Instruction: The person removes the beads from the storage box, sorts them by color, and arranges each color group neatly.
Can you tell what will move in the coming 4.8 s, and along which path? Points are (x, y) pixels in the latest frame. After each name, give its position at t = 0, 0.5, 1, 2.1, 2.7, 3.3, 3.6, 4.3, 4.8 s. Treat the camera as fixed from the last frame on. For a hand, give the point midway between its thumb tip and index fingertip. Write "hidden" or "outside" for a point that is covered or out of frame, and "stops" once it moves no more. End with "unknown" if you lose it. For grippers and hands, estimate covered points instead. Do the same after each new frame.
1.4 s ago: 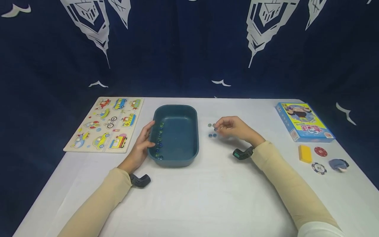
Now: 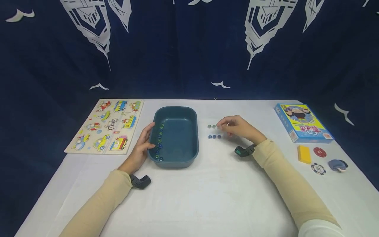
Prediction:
green glass bead: hidden hidden hidden (165, 125) (186, 118) (226, 119) (229, 124) (229, 128) (229, 128)
right hand: (222, 127) (192, 120) (172, 120) (170, 125) (191, 119) (229, 120) (234, 125) (233, 124) (212, 120)

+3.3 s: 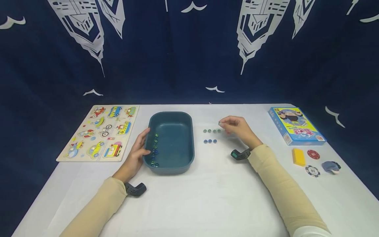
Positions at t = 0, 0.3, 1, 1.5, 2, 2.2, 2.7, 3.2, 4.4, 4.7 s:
green glass bead: (220, 123) (224, 128) (223, 131) stops
green glass bead: hidden hidden hidden hidden (155, 135) (155, 135) (155, 135) (157, 135) (228, 119) (230, 128)
right hand: (224, 124) (228, 128) (228, 127) (206, 124) (175, 130) (168, 131) (161, 135) (162, 135) (232, 120) (235, 128)

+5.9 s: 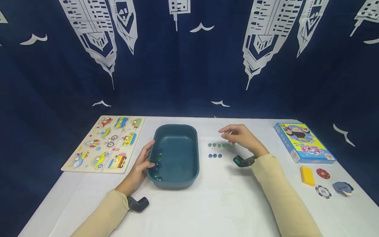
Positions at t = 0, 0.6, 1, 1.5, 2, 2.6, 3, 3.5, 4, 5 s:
blue glass bead: hidden hidden hidden hidden (160, 149) (171, 139) (194, 136) (219, 143) (225, 149) (224, 153)
right hand: (224, 135) (190, 139) (174, 142) (166, 148) (166, 149) (177, 139) (199, 137) (224, 144) (230, 151) (229, 150)

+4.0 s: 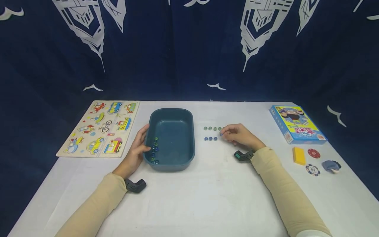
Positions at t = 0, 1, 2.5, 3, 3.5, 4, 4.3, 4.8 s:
green glass bead: hidden hidden (156, 139) (156, 139) (157, 139) (174, 122) (199, 115) (233, 115)
right hand: (226, 136) (225, 135) (165, 135) (160, 138) (162, 138) (178, 124) (203, 116) (235, 116)

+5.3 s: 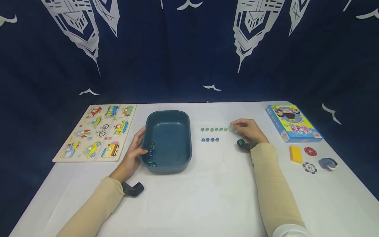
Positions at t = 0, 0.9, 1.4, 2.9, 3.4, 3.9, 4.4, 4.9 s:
blue glass bead: hidden hidden hidden hidden (152, 142) (161, 133) (199, 126) (221, 131)
right hand: (236, 127) (235, 130) (234, 123) (159, 140) (159, 141) (168, 134) (204, 126) (226, 132)

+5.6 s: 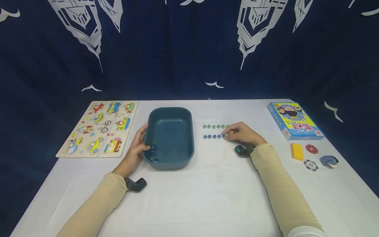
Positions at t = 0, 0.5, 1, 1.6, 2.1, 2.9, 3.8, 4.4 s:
green glass bead: hidden hidden hidden (154, 142) (153, 142) (162, 126) (227, 112) (239, 122)
right hand: (228, 136) (225, 128) (195, 128) (162, 138) (159, 142) (168, 129) (230, 114) (243, 123)

